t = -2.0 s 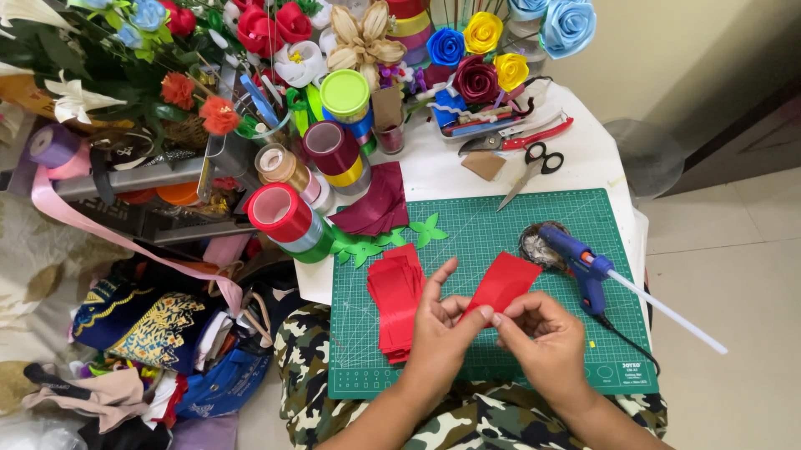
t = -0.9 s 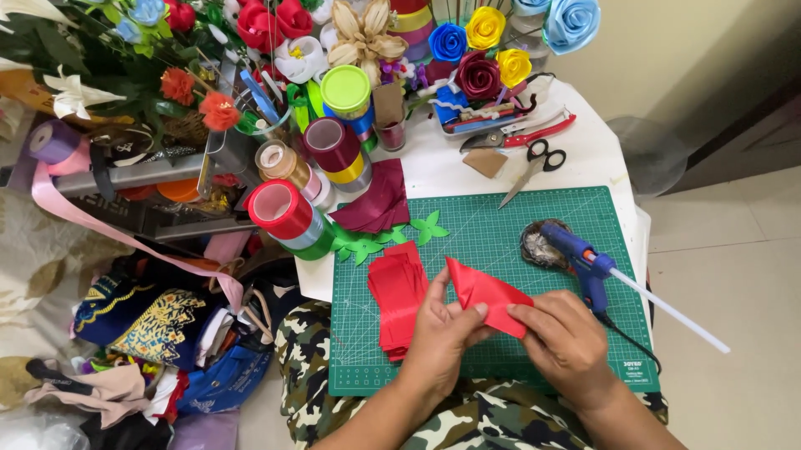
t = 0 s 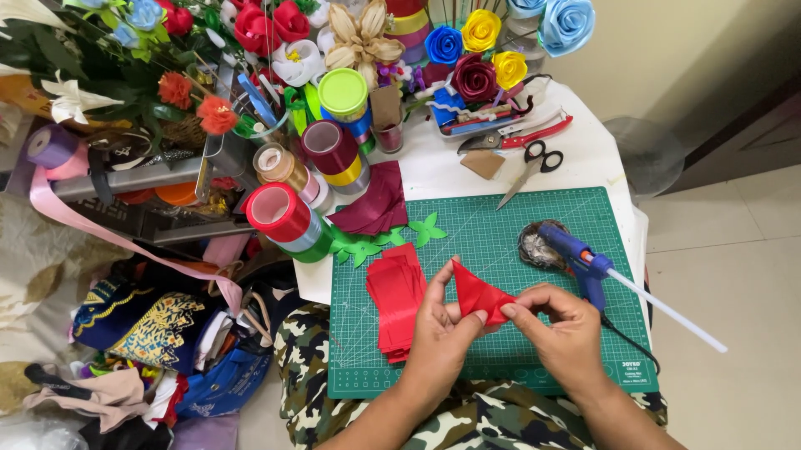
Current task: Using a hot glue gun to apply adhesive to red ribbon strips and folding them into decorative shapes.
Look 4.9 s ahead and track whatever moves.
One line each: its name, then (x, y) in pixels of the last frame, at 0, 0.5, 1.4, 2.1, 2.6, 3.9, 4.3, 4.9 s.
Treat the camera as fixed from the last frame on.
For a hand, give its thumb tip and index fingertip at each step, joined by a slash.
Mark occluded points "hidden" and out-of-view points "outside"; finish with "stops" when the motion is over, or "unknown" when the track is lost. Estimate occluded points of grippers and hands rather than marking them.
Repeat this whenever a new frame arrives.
blue hot glue gun: (581, 259) (581, 259) (581, 259) (582, 258) (586, 342) (567, 343) (567, 343) (573, 340)
red ribbon strip: (478, 295) (477, 300) (478, 296) (461, 288) (455, 284) (463, 288) stops
left hand: (486, 311)/(453, 261) (493, 318)/(454, 257) (489, 312)/(451, 261) (471, 299)/(460, 282) (464, 298)/(440, 258) (474, 304)/(445, 262) stops
right hand: (505, 307)/(511, 311) (500, 314)/(502, 293) (510, 306)/(499, 302) (568, 275)/(578, 270) (569, 358)/(568, 331) (549, 359)/(551, 334) (548, 358)/(550, 336) (555, 353)/(554, 335)

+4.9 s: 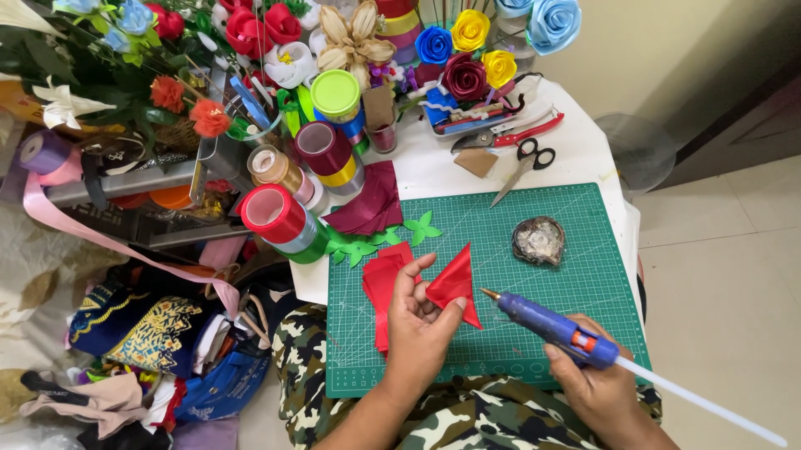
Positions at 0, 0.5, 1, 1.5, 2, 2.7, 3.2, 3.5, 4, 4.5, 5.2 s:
blue hot glue gun: (564, 334) (570, 333) (570, 332) (588, 285) (575, 258) stops
red ribbon strip: (454, 285) (464, 290) (465, 291) (460, 289) (458, 284) (468, 290) (476, 288) (479, 289) (480, 293) (483, 298) (483, 309)
left hand: (465, 301)/(436, 258) (473, 305)/(463, 274) (474, 306)/(469, 279) (470, 304)/(456, 272) (465, 298)/(447, 268) (480, 308)/(462, 275) (482, 306)/(461, 267) (483, 307)/(463, 266) (482, 310)/(466, 269) (491, 326)/(465, 268) (495, 336)/(481, 279)
right hand: (547, 348)/(547, 329) (550, 345)/(550, 338) (548, 345)/(549, 337) (570, 300)/(575, 291) (569, 277)/(599, 250) (495, 332)/(487, 321) (492, 316)/(493, 312) (491, 316)/(497, 313) (488, 319)/(495, 306) (488, 316)/(497, 321) (507, 298)/(507, 277)

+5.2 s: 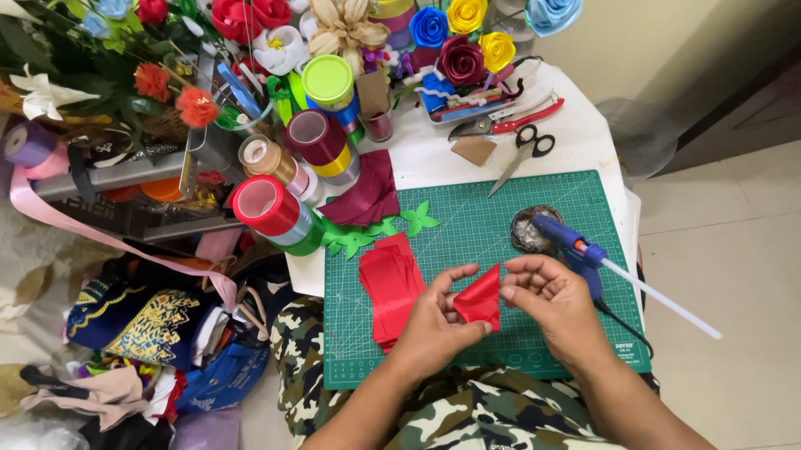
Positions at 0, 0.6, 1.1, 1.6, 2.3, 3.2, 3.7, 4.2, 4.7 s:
red ribbon strip: (481, 300) (489, 320) (485, 324) (482, 323) (478, 318) (468, 312) (468, 274) (467, 275) (424, 156)
left hand: (493, 327)/(478, 269) (489, 301)/(478, 267) (485, 300)/(486, 302) (481, 296)/(480, 277) (475, 292)/(469, 268) (486, 318)/(453, 246) (471, 293)/(436, 247) (467, 291)/(435, 245) (425, 177)/(415, 168)
right hand: (505, 289)/(506, 268) (493, 296)/(497, 274) (494, 297)/(497, 287) (503, 305)/(501, 284) (502, 310)/(488, 298) (488, 312)/(484, 315) (488, 276)/(484, 280) (480, 280)/(475, 285) (417, 346)/(407, 328)

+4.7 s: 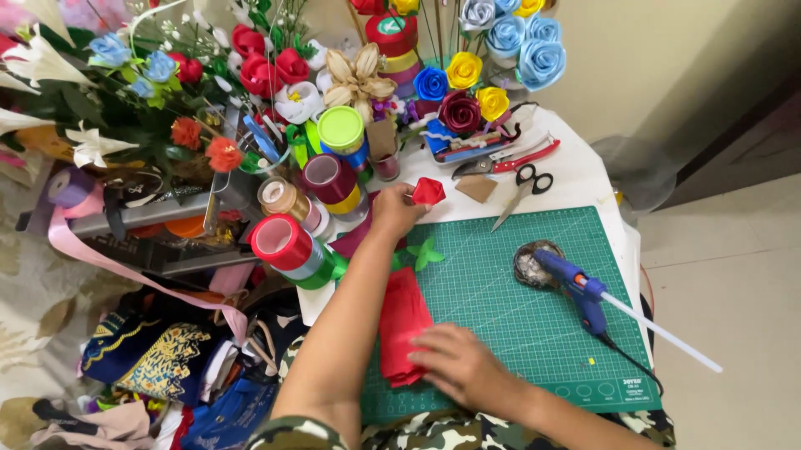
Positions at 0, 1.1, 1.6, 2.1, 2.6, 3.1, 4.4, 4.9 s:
blue hot glue gun: (577, 281) (577, 281) (577, 281) (573, 280) (579, 338) (570, 338) (568, 334) (567, 355)
red ribbon strip: hidden (401, 325) (450, 329) (472, 327) (474, 346) (480, 353) (484, 353) (439, 318)
left hand: (430, 211)/(420, 202) (374, 315)/(382, 338) (445, 314)/(430, 336) (467, 315)/(466, 328) (465, 326)/(456, 346) (470, 332)/(465, 350) (473, 332)/(465, 352) (426, 304)/(429, 314)
right hand: (423, 375)/(412, 356) (421, 353)/(414, 346) (500, 377)/(507, 363) (561, 293)/(578, 291) (567, 352)/(571, 326) (557, 352)/(563, 328) (556, 349)/(562, 330) (558, 374)/(557, 345)

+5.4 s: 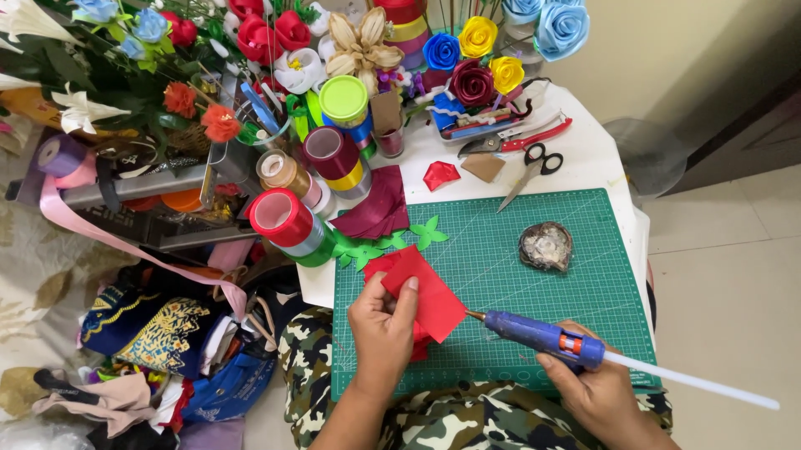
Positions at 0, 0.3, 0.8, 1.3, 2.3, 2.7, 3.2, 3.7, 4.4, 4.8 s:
blue hot glue gun: (551, 340) (549, 339) (546, 331) (583, 257) stops
red ribbon strip: (425, 296) (425, 296) (426, 296) (447, 305) (480, 330) (488, 315) (490, 310) (490, 307) (491, 308) (494, 313)
left hand: (412, 282)/(417, 292) (412, 283)/(418, 287) (412, 282)/(418, 288) (434, 290)/(426, 307) (478, 311)/(457, 333) (478, 310)/(475, 310) (474, 311)/(474, 300) (485, 326)/(474, 291) (482, 329)/(467, 281) (483, 331)/(471, 288)
right hand: (545, 360)/(555, 334) (542, 356)/(543, 342) (543, 348)/(548, 335) (572, 267)/(581, 268) (505, 348)/(498, 333) (491, 338)/(498, 338) (488, 331)/(499, 337) (489, 330)/(499, 338) (493, 328)/(515, 306) (492, 329)/(512, 298)

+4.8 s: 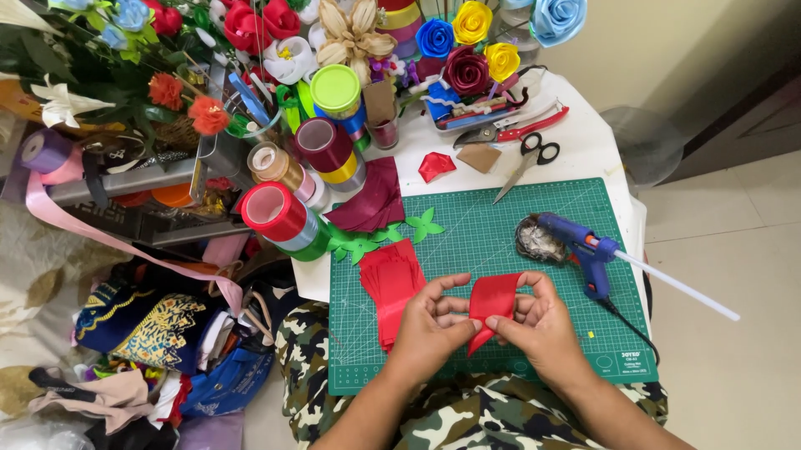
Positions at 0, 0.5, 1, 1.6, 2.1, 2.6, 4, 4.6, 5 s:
red ribbon strip: (492, 304) (492, 304) (494, 325) (481, 302) (472, 298) (470, 293) (472, 295) (475, 295) (477, 289)
left hand: (481, 322)/(468, 279) (480, 316)/(464, 280) (483, 330)/(475, 284) (472, 302)/(440, 262) (465, 299)/(438, 262) (475, 306)/(446, 268) (489, 312)/(458, 262) (488, 311)/(450, 260) (479, 305)/(444, 260)
right hand: (489, 320)/(510, 289) (488, 319)/(503, 289) (501, 313)/(509, 286) (505, 308)/(510, 291) (492, 325)/(481, 306) (497, 304)/(496, 306) (495, 304)/(506, 307) (495, 306)/(495, 307) (497, 300)/(494, 296)

